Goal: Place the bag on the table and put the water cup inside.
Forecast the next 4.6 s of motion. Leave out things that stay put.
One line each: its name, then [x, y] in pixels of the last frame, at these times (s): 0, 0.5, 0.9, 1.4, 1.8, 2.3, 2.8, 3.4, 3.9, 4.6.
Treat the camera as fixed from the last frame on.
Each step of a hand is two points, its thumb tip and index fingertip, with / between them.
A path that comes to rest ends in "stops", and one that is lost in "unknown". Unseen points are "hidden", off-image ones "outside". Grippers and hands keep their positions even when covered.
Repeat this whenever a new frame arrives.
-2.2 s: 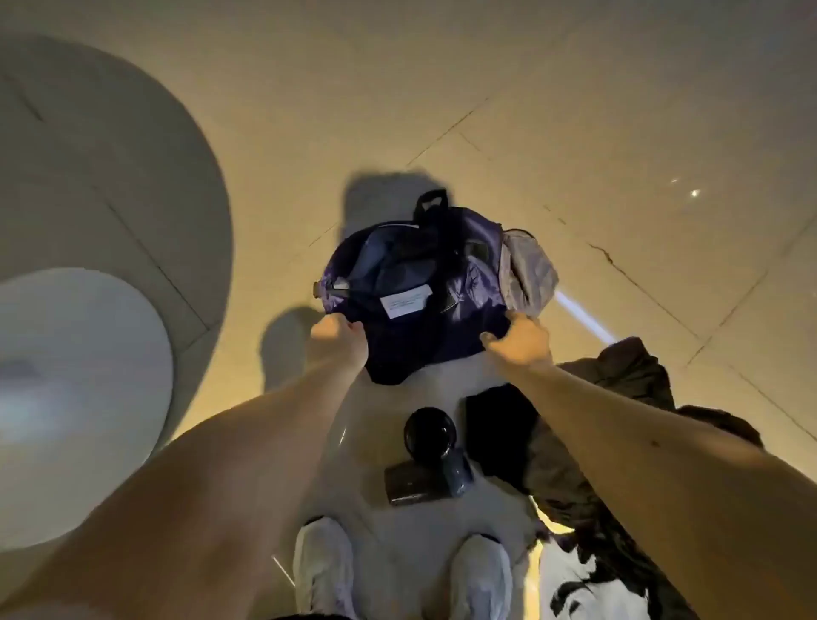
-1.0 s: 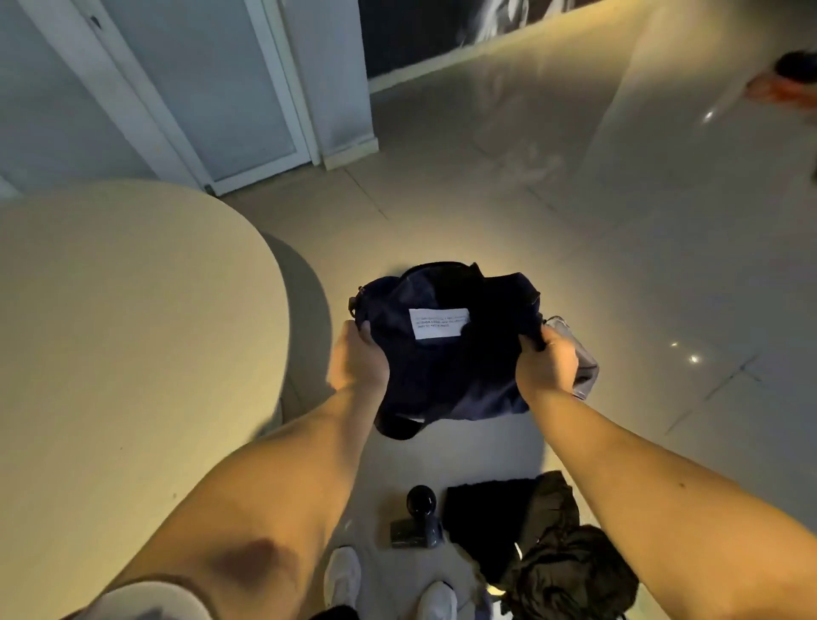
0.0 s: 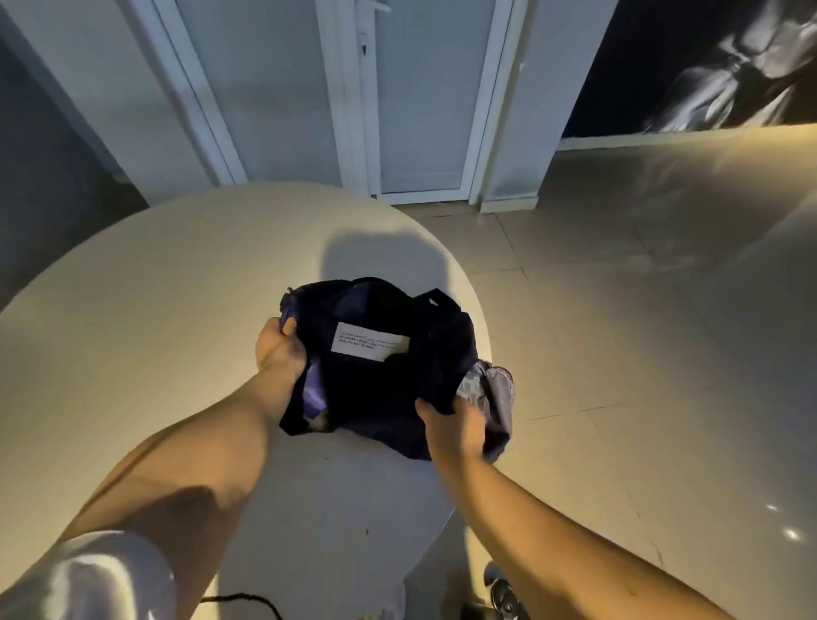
purple duffel bag: [387, 366] [384, 382] [373, 381] [396, 387] stops
black shaker bottle: [503, 591] [503, 591] [503, 591] [503, 591] [503, 591] [512, 599] outside [650, 560] [420, 235] [382, 242]
gray translucent shaker bottle: [483, 612] [483, 612] [483, 612] [483, 612] [483, 612] outside outside outside [478, 251] [410, 248]
left hand: [287, 321]/[293, 335] [337, 351]/[314, 323] [469, 421]/[466, 392] outside outside/[507, 618] [508, 619]/[518, 589] outside/[528, 610] [648, 578]/[625, 521] [434, 251]/[408, 210] [391, 260]/[374, 230]
right hand: [424, 401]/[430, 409] [417, 430]/[424, 425] [526, 512]/[526, 508] outside outside outside outside outside/[719, 601] [487, 267]/[484, 229] [410, 283]/[418, 236]

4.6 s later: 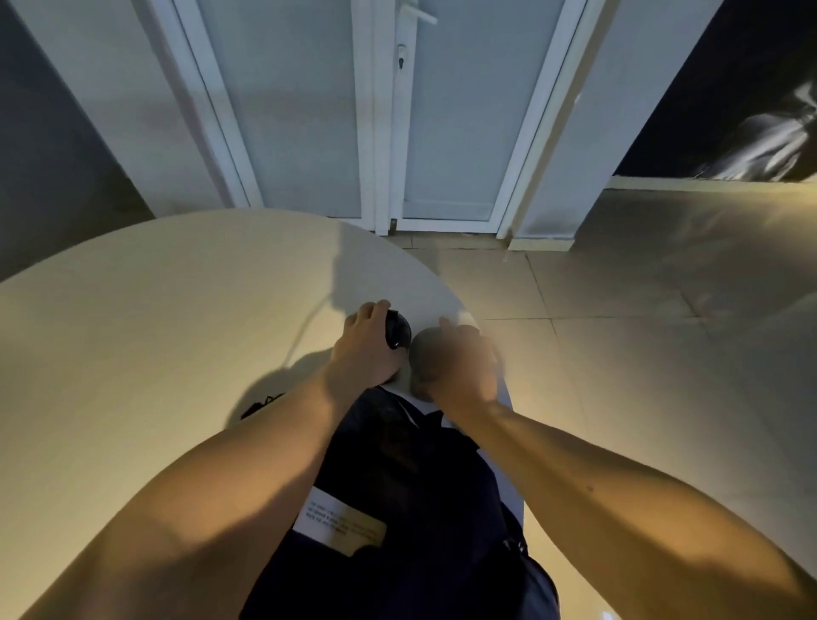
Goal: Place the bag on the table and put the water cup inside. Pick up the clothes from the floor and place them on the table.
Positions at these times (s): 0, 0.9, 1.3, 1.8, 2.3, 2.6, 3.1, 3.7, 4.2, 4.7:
black shaker bottle: [393, 332] [378, 343] stops
left hand: [402, 350]/[385, 304] outside outside outside outside outside outside outside unknown
right hand: [425, 383]/[444, 320] outside unknown

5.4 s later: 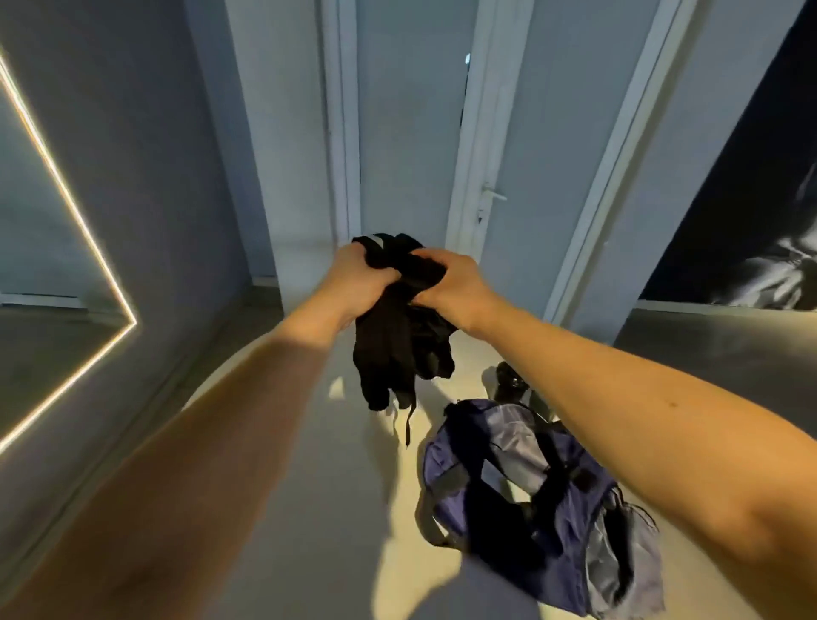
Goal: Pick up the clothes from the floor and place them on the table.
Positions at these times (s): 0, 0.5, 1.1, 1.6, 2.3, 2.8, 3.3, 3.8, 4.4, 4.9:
bundle of black clothes with reflective stripe: [398, 320] [312, 370] [301, 382] [299, 441] stops
bundle of plain black clothes: hidden hidden hidden outside outside outside outside outside outside [361, 393]
left hand: [397, 276]/[398, 262] [299, 364]/[304, 360] [291, 399]/[279, 402] outside outside outside outside outside outside [371, 366]/[351, 323]
right hand: [406, 303]/[409, 259] [323, 381]/[318, 362] [344, 400]/[337, 388] outside outside outside outside outside outside [360, 342]/[367, 328]

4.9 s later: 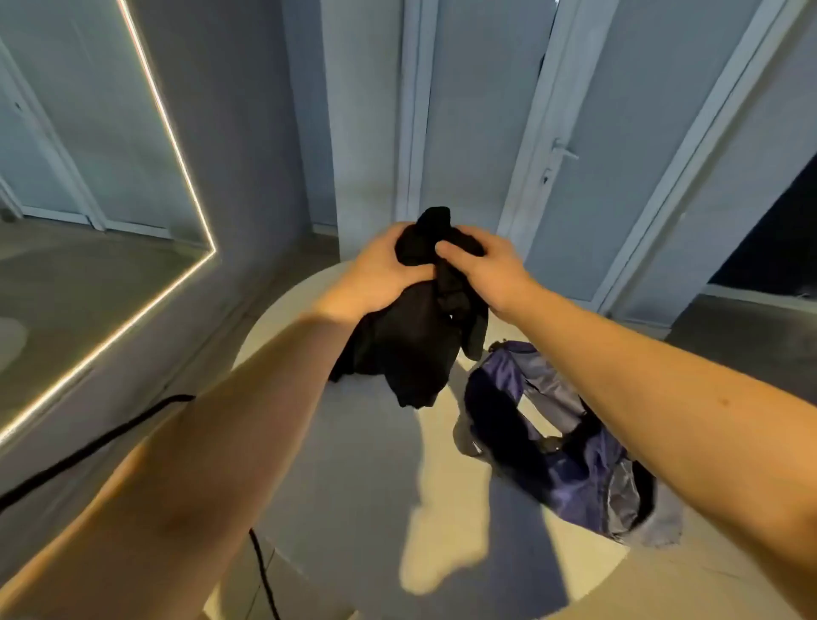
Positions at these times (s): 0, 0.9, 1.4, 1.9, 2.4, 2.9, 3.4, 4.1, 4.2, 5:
bundle of plain black clothes: [421, 313] [366, 323] [358, 312] stops
left hand: [443, 270]/[427, 235] [352, 322]/[358, 302] [438, 336]/[442, 333] [639, 612]/[643, 610] outside outside outside outside outside outside
right hand: [437, 247]/[441, 240] [375, 308]/[370, 303] [458, 347]/[454, 340] outside outside outside outside outside outside outside

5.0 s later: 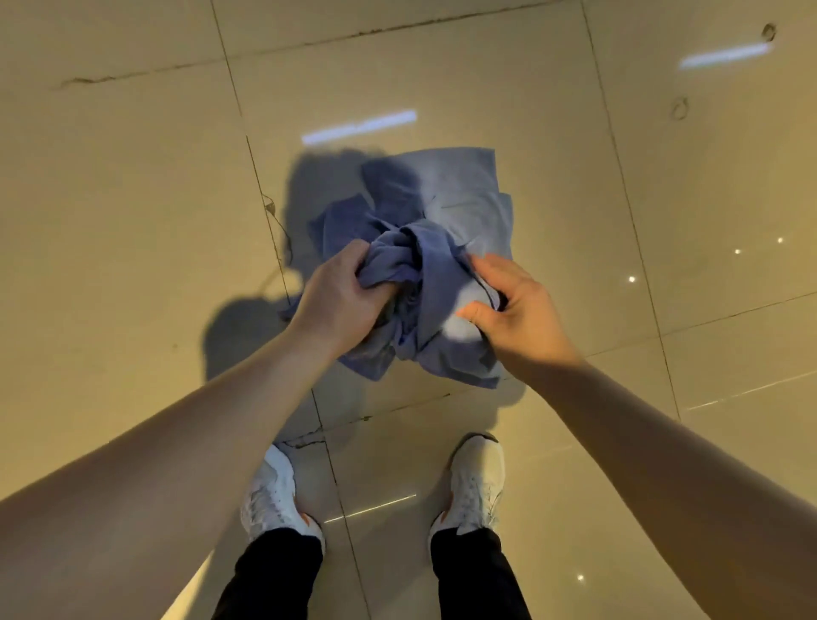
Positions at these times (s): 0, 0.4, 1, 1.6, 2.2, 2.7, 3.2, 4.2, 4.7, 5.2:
bundle of light blue cloths: [419, 294] [310, 301] hidden hidden hidden hidden hidden hidden hidden hidden
left hand: [397, 276]/[383, 272] [45, 264]/[48, 219] unknown
right hand: [465, 309]/[459, 258] [230, 317]/[215, 187] unknown

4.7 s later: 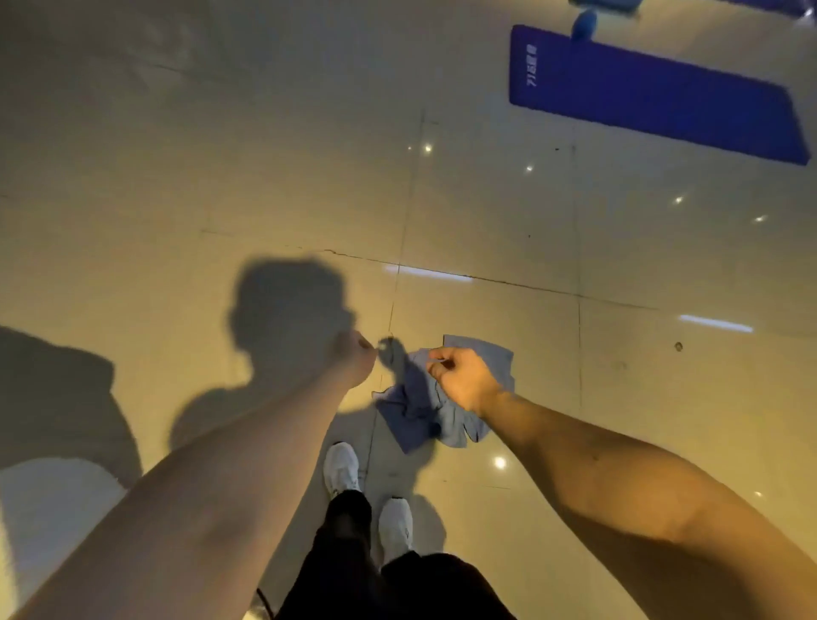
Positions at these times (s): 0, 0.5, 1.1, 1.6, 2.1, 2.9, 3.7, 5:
bundle of light blue cloths: [440, 396] [440, 396] [453, 384] [445, 388] [456, 390] [440, 401] [243, 379] hidden
left hand: [363, 352]/[366, 362] [427, 380]/[424, 388] [426, 392]/[411, 376] [423, 397]/[414, 399] [433, 398]/[427, 385] [422, 400]/[422, 390] [193, 403]/[185, 383] unknown
right hand: [437, 364]/[431, 367] [469, 399]/[470, 391] [481, 399]/[479, 403] [447, 418]/[457, 402] [468, 417]/[483, 393] [456, 416]/[461, 389] [281, 388]/[272, 320] unknown

